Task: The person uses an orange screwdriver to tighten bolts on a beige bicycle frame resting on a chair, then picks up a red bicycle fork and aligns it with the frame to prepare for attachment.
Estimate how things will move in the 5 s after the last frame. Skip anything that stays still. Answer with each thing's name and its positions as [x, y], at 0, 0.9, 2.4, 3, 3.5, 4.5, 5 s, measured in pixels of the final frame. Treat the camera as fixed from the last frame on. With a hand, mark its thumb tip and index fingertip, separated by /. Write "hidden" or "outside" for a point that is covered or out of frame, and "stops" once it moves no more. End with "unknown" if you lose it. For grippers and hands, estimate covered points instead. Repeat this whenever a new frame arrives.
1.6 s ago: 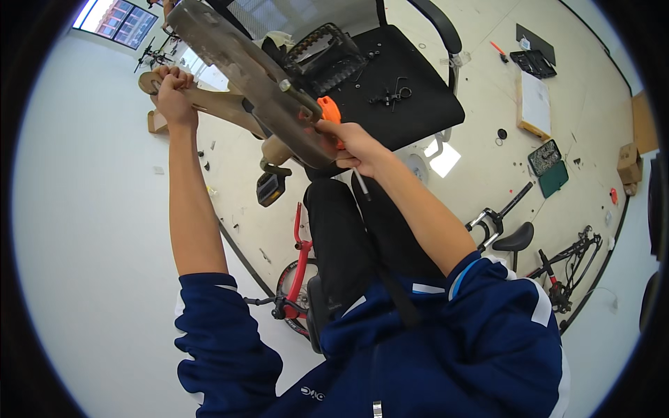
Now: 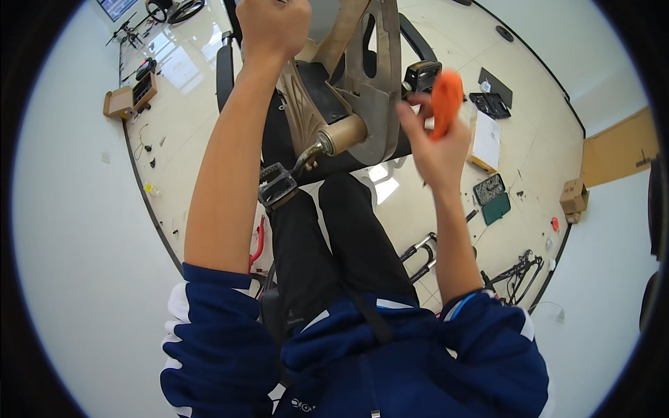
beige bicycle frame with crank and pedals: [324, 99] [320, 96] [236, 119] [232, 122] [268, 111] [300, 99] [221, 86]
orange screwdriver: [443, 113] [380, 43] [304, 117] [321, 120] [337, 147] [368, 129] [348, 148]
translucent gray chain guard: [374, 78] [366, 87] [216, 114] [250, 92] [292, 81] [341, 68] [292, 64]
left hand: outside outside [141, 101]/[139, 93] [168, 68]/[159, 58] [190, 43]/[188, 38] [271, 24]/[232, 1] [324, 97]/[284, 73]
right hand: [397, 113]/[410, 109] [374, 51]/[385, 47] [302, 126]/[289, 131] [315, 143]/[305, 138] [313, 197]/[325, 136] [354, 167]/[349, 114] [324, 185]/[328, 126]

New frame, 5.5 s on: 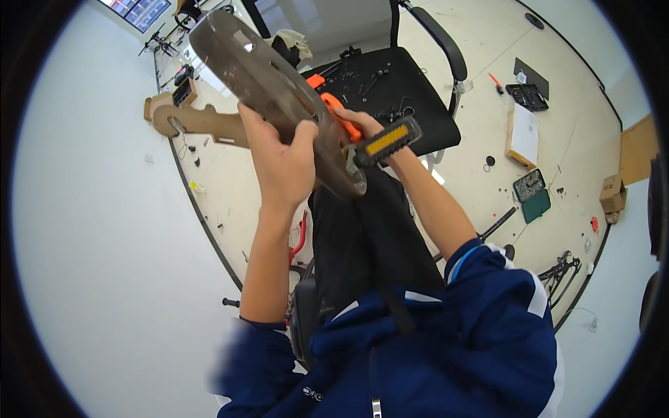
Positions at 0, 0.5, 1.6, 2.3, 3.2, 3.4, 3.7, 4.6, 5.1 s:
beige bicycle frame with crank and pedals: [230, 127] [220, 123] [258, 107] [284, 71] [290, 124] [290, 125] [293, 131] [288, 162] [303, 136]
orange screwdriver: [345, 120] [341, 97] [356, 88] [378, 88] [404, 57] [408, 59] [382, 72] [349, 80] [385, 72]
translucent gray chain guard: [280, 99] [281, 102] [298, 90] [334, 74] [310, 63] [312, 62] [306, 68] [269, 110] [324, 89]
left hand: [306, 121]/[276, 80] [292, 110]/[266, 81] [320, 130]/[304, 99] [305, 86]/[318, 78] [284, 76]/[282, 89] [278, 77]/[279, 88] [289, 83]/[280, 92] [199, 84]/[214, 80] [246, 23]/[256, 32]
right hand: [337, 110]/[326, 122] [333, 99]/[325, 117] [348, 86]/[339, 98] [366, 84]/[347, 89] [374, 52]/[373, 65] [386, 48]/[378, 63] [371, 74]/[358, 77] [318, 87]/[328, 98] [363, 74]/[363, 77]

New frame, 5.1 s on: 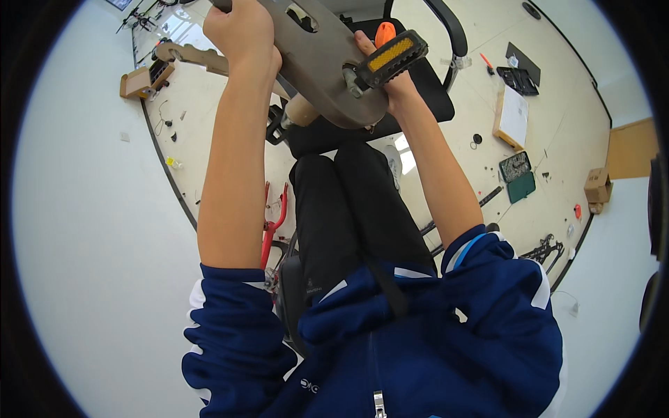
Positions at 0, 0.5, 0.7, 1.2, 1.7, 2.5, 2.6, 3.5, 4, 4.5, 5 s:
beige bicycle frame with crank and pedals: [293, 102] [306, 83] [318, 76] [339, 70] [352, 51] [342, 39] [338, 43] [333, 45] [326, 40] stops
orange screwdriver: [385, 40] [394, 117] [417, 108] [431, 101] [436, 41] [439, 115] [446, 106] [488, 76] [455, 139] [439, 145] [454, 112]
translucent gray chain guard: [319, 52] [346, 45] [360, 35] [374, 31] [405, 28] [427, 36] [430, 32] [435, 44] [432, 66] [428, 80] [429, 52]
left hand: outside outside outside outside [382, 23]/[391, 6] [422, 59]/[414, 32] [429, 57]/[417, 30] [420, 62]/[402, 37] [403, 61]/[390, 42] [398, 56]/[386, 44] [399, 47]/[383, 10]
right hand: [362, 39]/[361, 43] [384, 35]/[375, 32] [399, 30]/[392, 28] [414, 35]/[403, 42] [431, 31]/[416, 37] [450, 73]/[440, 68] [455, 74]/[442, 69] [466, 75]/[481, 69] [436, 115]/[467, 101] [423, 131]/[448, 113] [451, 101]/[462, 87]

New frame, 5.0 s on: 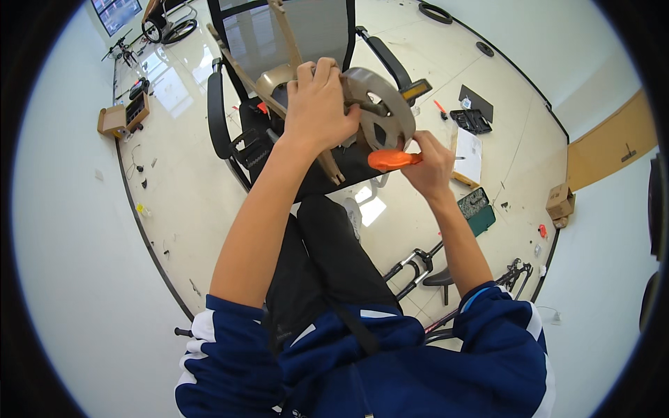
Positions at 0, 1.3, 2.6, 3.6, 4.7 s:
beige bicycle frame with crank and pedals: [284, 102] [270, 135] [387, 140] [352, 132] [324, 109]
orange screwdriver: [402, 160] [395, 230] [459, 185] [369, 153] [402, 194]
translucent gray chain guard: [378, 108] [379, 194] [410, 211] [384, 219] [376, 184]
left hand: [352, 105]/[339, 72] [173, 70]/[153, 74] [380, 38]/[364, 52] [342, 93]/[322, 87] [265, 38]/[259, 42]
right hand: [399, 150]/[408, 137] [397, 224]/[394, 172] [434, 192]/[441, 184] [359, 161]/[370, 155] [376, 206]/[391, 201]

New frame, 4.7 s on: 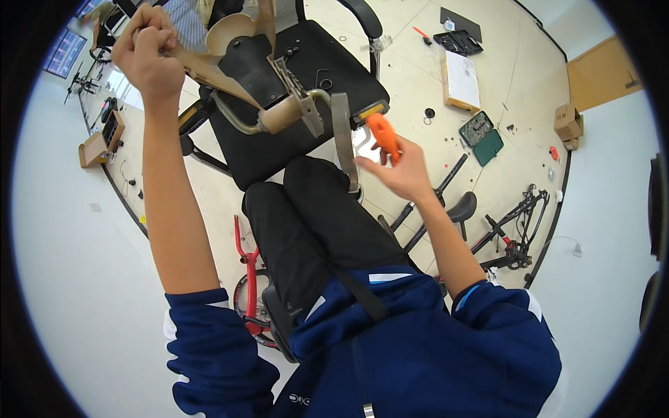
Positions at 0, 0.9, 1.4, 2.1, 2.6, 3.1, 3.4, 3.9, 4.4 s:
beige bicycle frame with crank and pedals: [256, 73] [250, 70] [261, 67] [261, 66] [262, 69] [254, 63] [254, 58] stops
orange screwdriver: [386, 140] [357, 120] [371, 131] [382, 86] [403, 38] [359, 79] [368, 108] [404, 94] [362, 101]
translucent gray chain guard: [344, 141] [347, 134] [351, 139] [352, 131] [334, 97] [355, 148] [374, 151] [314, 68] [342, 133]
left hand: [158, 32]/[154, 39] [155, 26]/[160, 38] [170, 15]/[169, 27] [162, 22]/[161, 34] [172, 15]/[169, 21] [179, 14]/[173, 21] outside/[191, 3] [159, 8]/[160, 19] outside/[177, 14]
right hand: [358, 160]/[376, 149] [350, 128]/[368, 116] [361, 132]/[371, 121] [368, 101]/[362, 89] [369, 57]/[367, 48] [340, 84]/[353, 100] [366, 109]/[367, 126] [394, 77]/[375, 84] [362, 114]/[352, 84]

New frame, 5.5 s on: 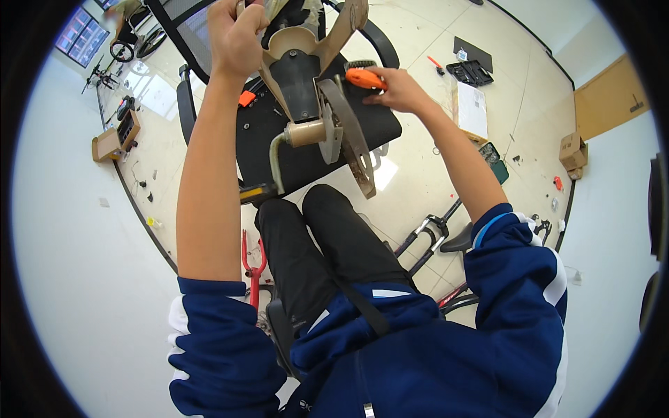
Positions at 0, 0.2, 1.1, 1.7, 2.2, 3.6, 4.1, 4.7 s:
beige bicycle frame with crank and pedals: [298, 86] [298, 84] [296, 84] [276, 85] [275, 86] [279, 81] [273, 83] [276, 88]
orange screwdriver: [369, 80] [364, 96] [361, 123] [369, 152] [376, 208] [467, 89] [420, 87] [333, 95]
translucent gray chain guard: [352, 138] [346, 144] [341, 154] [337, 156] [346, 161] [366, 190] [363, 190] [351, 185]
left hand: [257, 10]/[248, 22] [248, 13]/[241, 21] [245, 9]/[239, 18] [205, 26]/[206, 37] [200, 28]/[197, 36] [194, 34]/[192, 39] [190, 35]/[188, 41] [207, 14]/[208, 32]
right hand: [365, 100]/[363, 71] [361, 115]/[359, 88] [358, 142]/[354, 119] [362, 160]/[362, 148] [361, 219]/[369, 216] [473, 106]/[463, 113] [402, 98]/[413, 109] [370, 109]/[370, 99]

